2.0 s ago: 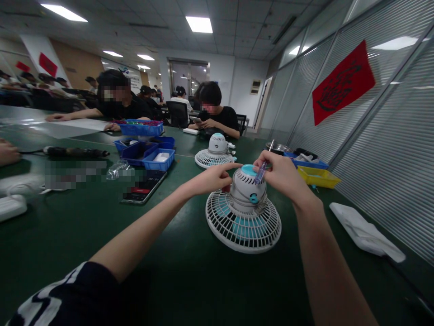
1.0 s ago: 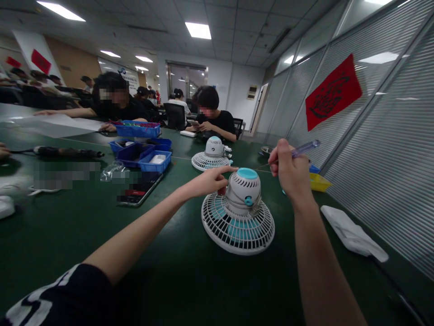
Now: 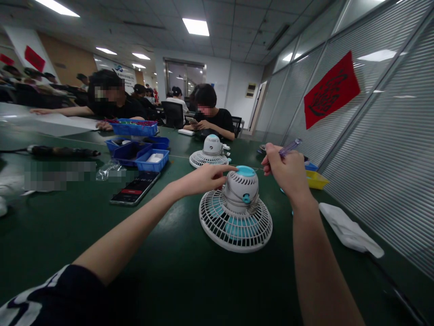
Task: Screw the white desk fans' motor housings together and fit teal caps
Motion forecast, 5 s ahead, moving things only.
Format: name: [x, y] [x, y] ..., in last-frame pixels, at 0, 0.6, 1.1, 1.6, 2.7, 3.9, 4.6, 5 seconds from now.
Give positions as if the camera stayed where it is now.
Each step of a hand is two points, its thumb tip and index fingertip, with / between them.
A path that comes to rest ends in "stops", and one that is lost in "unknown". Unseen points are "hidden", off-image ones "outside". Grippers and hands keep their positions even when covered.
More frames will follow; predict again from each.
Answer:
purple-handled screwdriver: [281, 154] [280, 154] [280, 154] [282, 152] [263, 164] stops
right hand: [265, 144]/[264, 165] [264, 144]/[263, 166] [264, 143]/[263, 165] [267, 142]/[265, 165] [245, 164]/[253, 184] [245, 168]/[255, 187] [246, 167]/[256, 186] [246, 163]/[255, 184]

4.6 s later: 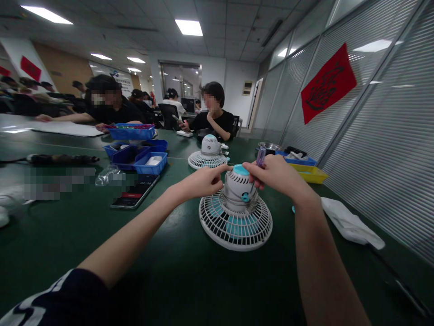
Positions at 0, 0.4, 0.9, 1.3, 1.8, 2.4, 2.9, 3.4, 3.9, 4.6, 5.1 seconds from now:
left hand: [221, 183]/[233, 171] [221, 183]/[233, 171] [222, 183]/[233, 170] [221, 183]/[233, 170] [221, 183]/[233, 170] [222, 182]/[233, 169] [222, 182]/[233, 169] [222, 182]/[232, 169] [223, 182]/[232, 171] [163, 174]/[163, 173] [175, 165]/[176, 160]

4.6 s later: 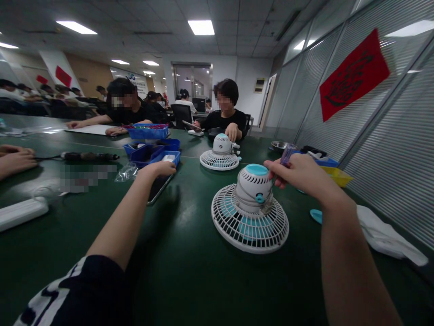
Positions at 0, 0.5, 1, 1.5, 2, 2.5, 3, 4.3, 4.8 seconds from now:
white desk fan with teal blades: [250, 209] [250, 209] [250, 209] [251, 210] [256, 195] [275, 157] stops
white desk fan with teal blades: [220, 153] [220, 153] [220, 153] [220, 153] [220, 153] [220, 153] [220, 153] [243, 183] [244, 184]
purple-handled screwdriver: [282, 162] [281, 163] [266, 164] [257, 261] [251, 237] [262, 203] [262, 201] [272, 195] [271, 195]
teal oval cap: [222, 136] [222, 136] [222, 136] [222, 136] [222, 136] [222, 136] [222, 136] [249, 154] [252, 155]
left hand: [176, 173]/[176, 171] [187, 163]/[188, 159] [219, 188]/[217, 192] [218, 187]/[216, 192] [218, 187]/[216, 191] [218, 188]/[217, 192] [212, 161]/[212, 164] [212, 159]/[217, 166] [251, 154]/[251, 156]
right hand: [263, 165]/[271, 182] [263, 165]/[270, 182] [248, 165]/[264, 185] [244, 259]/[240, 251] [239, 220]/[235, 221] [262, 204]/[257, 206] [262, 204]/[256, 205] [264, 191]/[268, 197] [262, 192]/[265, 197]

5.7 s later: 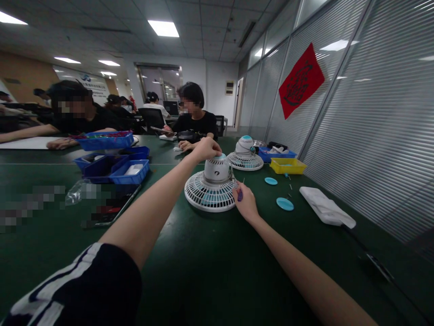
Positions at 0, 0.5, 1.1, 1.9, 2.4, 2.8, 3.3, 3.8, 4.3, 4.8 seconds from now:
white desk fan with teal blades: [214, 185] [213, 185] [214, 184] [215, 185] [215, 184] [214, 185] [209, 204] stops
purple-handled screwdriver: [241, 191] [240, 191] [240, 190] [240, 191] [239, 191] [240, 191] [241, 198] [240, 195] [244, 184] [235, 135]
teal oval cap: [220, 156] [220, 155] [220, 165] [212, 181] [212, 183] [213, 183] [206, 200] [205, 200] [209, 202] [215, 202]
left hand: [218, 155]/[222, 154] [217, 151]/[222, 151] [218, 171]/[217, 170] [209, 177]/[210, 176] [202, 176]/[204, 173] [200, 178]/[203, 174] [191, 164]/[197, 158] [201, 166]/[206, 173] stops
right hand: [234, 190]/[233, 192] [233, 190]/[232, 189] [234, 189]/[232, 189] [234, 190]/[233, 192] [234, 189]/[232, 191] [235, 189]/[234, 192] [233, 190]/[238, 206] [235, 189]/[237, 202] [237, 182]/[236, 187] [224, 130]/[220, 133]

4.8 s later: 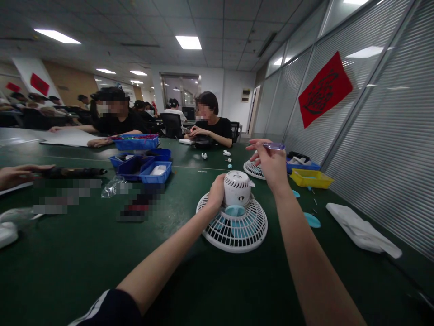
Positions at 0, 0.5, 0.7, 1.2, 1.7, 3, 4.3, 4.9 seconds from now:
purple-handled screwdriver: [266, 147] [250, 150] [247, 151] [248, 156] [252, 156] stops
right hand: [255, 141]/[249, 144] [238, 145]/[235, 161] [238, 150]/[235, 163] [239, 156]/[236, 166] [242, 157]/[239, 165] [243, 160]/[240, 168] [243, 158]/[241, 163] [242, 159]/[241, 164]

